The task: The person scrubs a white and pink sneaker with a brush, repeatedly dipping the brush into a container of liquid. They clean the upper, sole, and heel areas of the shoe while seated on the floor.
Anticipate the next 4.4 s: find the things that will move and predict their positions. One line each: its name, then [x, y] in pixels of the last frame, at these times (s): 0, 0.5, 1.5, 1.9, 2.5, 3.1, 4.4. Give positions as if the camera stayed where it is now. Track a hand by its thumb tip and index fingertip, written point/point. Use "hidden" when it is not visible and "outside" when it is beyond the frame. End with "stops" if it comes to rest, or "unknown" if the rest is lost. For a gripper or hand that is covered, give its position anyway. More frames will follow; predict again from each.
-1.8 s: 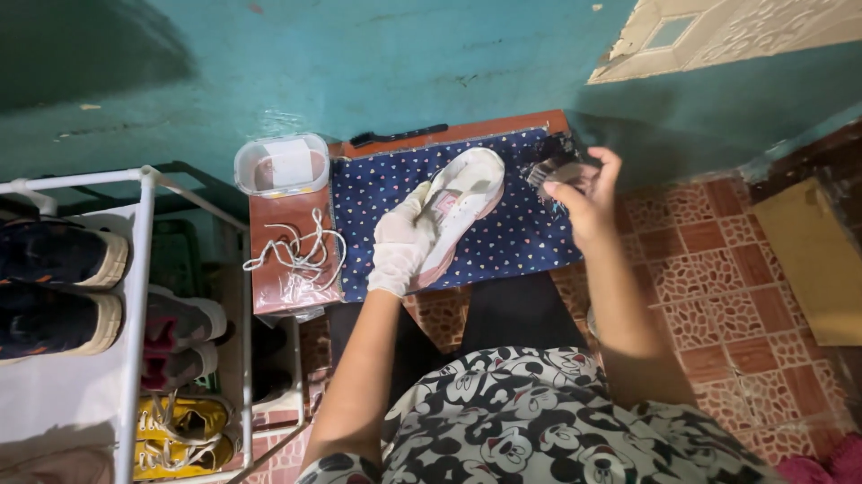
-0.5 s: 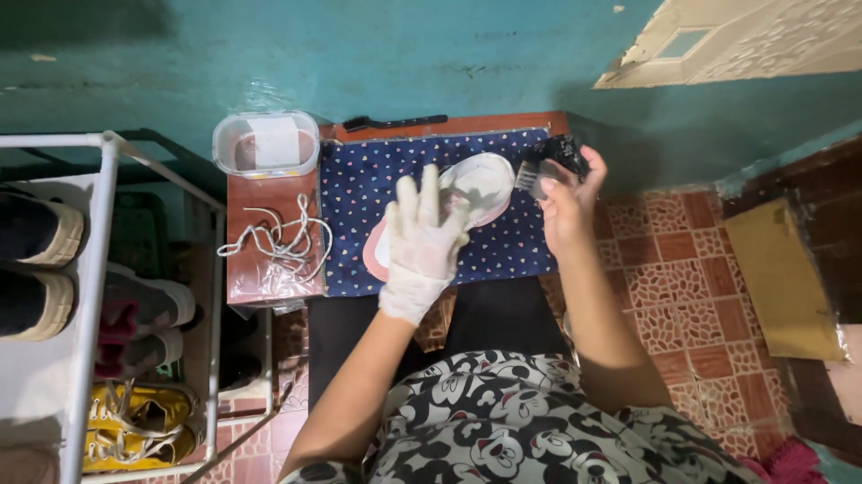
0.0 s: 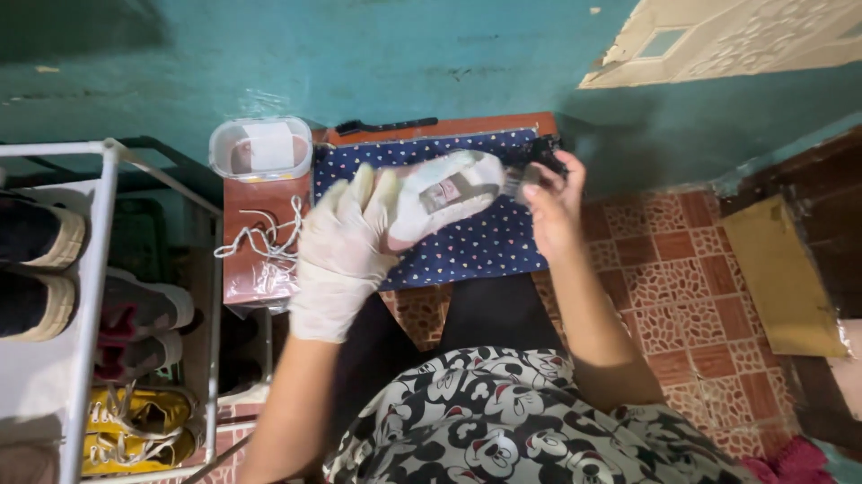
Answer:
white and pink sneaker: [428, 202] [423, 197] [430, 200] [418, 217] [421, 222] [426, 214] [429, 210]
wooden scrub brush: [528, 183] [503, 185] [471, 239] [459, 268] [474, 253] [463, 254] [523, 175]
left hand: [402, 237]/[394, 165] [432, 247]/[399, 176] [421, 216]/[414, 176] [404, 224]/[390, 202] [394, 235]/[382, 225] [395, 214]/[389, 201] [383, 223]/[380, 198]
right hand: [521, 188]/[559, 154] [496, 189]/[504, 169] [481, 255]/[476, 232] [462, 272]/[460, 246] [462, 264]/[464, 243] [463, 265]/[463, 242] [511, 200]/[519, 172]

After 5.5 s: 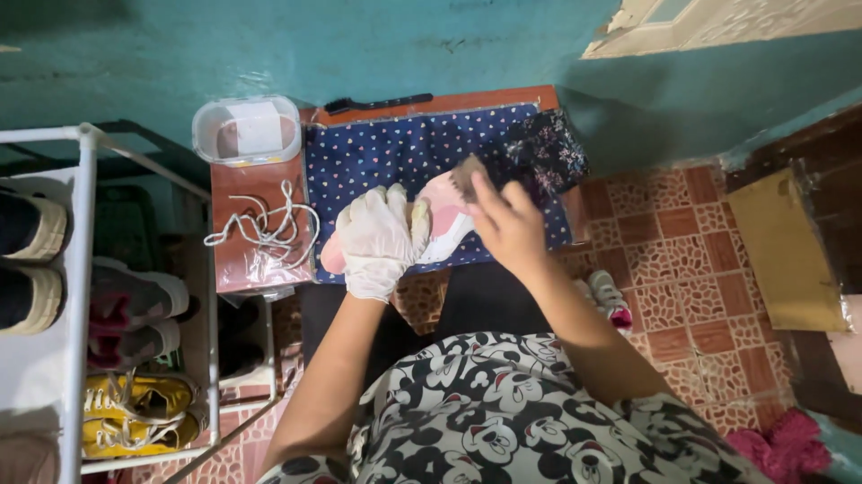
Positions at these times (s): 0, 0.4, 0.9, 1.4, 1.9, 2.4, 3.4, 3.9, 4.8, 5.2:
white and pink sneaker: [420, 225] [415, 220] [413, 225] [414, 224] [414, 227] [413, 220] [413, 225] [417, 223] [406, 207] [431, 219]
wooden scrub brush: [474, 181] [466, 184] [478, 181] [483, 165] [469, 187] [499, 163] [490, 162] [502, 159] [554, 165] [587, 180]
left hand: [427, 208]/[399, 185] [428, 205]/[398, 189] [427, 205]/[397, 191] [427, 205]/[399, 190] [428, 207]/[401, 196] [426, 206]/[400, 201] [425, 203]/[398, 196] [429, 202]/[400, 193] [452, 203]/[432, 166] [452, 189]/[441, 132]
right hand: [482, 199]/[488, 168] [463, 208]/[461, 184] [486, 197]/[478, 176] [457, 172]/[482, 158] [449, 187]/[457, 181] [483, 164]/[494, 154] [473, 168]/[486, 160] [487, 164]/[498, 156] [560, 154]/[576, 147] [616, 160]/[613, 156]

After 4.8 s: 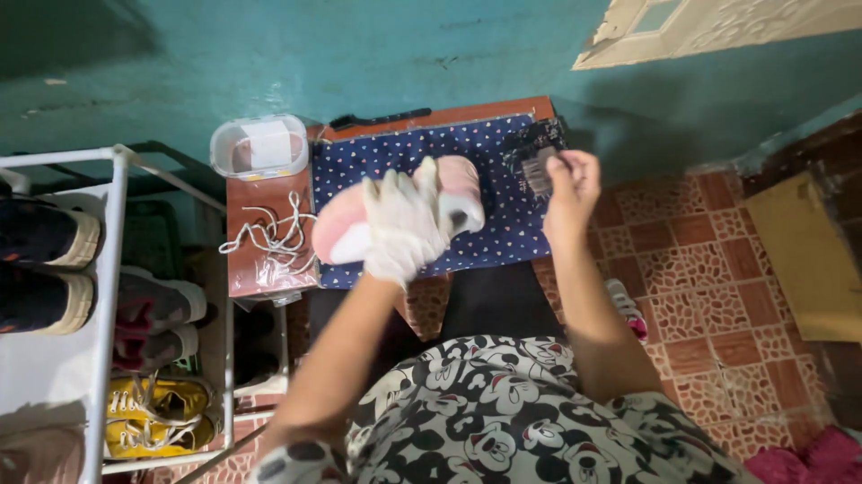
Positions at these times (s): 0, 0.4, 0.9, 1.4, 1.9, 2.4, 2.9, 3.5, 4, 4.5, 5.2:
white and pink sneaker: [400, 212] [421, 222] [418, 204] [401, 176] [409, 181] [401, 176] stops
wooden scrub brush: [541, 171] [574, 184] [553, 184] [473, 157] [493, 166] [464, 161] [473, 144] [482, 136] [456, 163] [447, 167] [456, 166]
left hand: [444, 208]/[424, 173] [440, 193]/[430, 141] [413, 249]/[381, 169] [412, 218]/[376, 148] [405, 221]/[373, 158] [406, 218]/[370, 148] [400, 207]/[370, 152] stops
right hand: [546, 159]/[561, 153] [601, 164]/[598, 160] [598, 151]/[562, 156] [448, 168]/[468, 145] [483, 175]/[498, 146] [445, 186]/[448, 158] [435, 174]/[441, 147] [451, 157]/[457, 131] [432, 189]/[445, 154] [426, 182]/[440, 156] [438, 194]/[449, 160]

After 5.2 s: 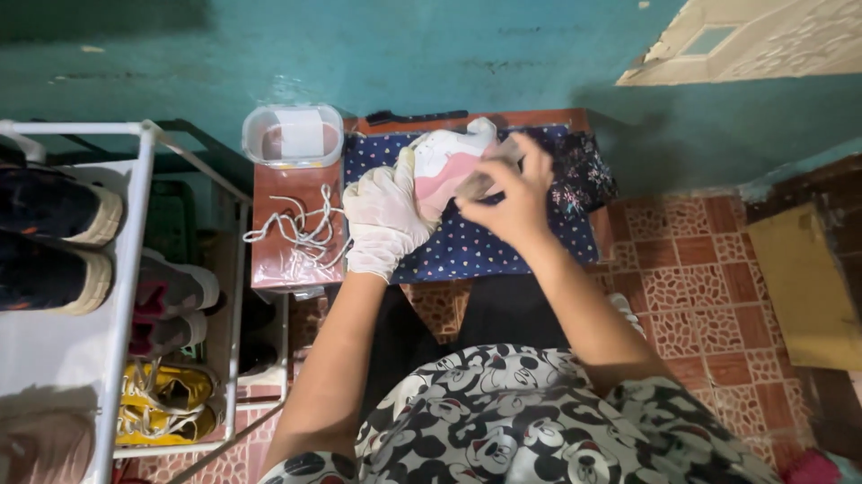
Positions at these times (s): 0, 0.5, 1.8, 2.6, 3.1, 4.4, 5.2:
white and pink sneaker: [435, 171] [439, 174] [438, 203] [445, 220] [451, 216] [454, 216] [443, 219]
wooden scrub brush: [490, 169] [526, 180] [522, 210] [545, 205] [521, 220] [529, 209] [536, 169]
left hand: [435, 208]/[405, 149] [433, 213]/[406, 152] [443, 231]/[428, 193] [426, 280]/[359, 212] [438, 282]/[380, 220] [441, 273]/[409, 220] [471, 223]/[470, 214]
right hand: [469, 196]/[484, 163] [499, 192]/[523, 165] [498, 229]/[547, 186] [510, 227]/[575, 196] [483, 236]/[537, 210] [498, 232]/[548, 198] [508, 192]/[567, 141]

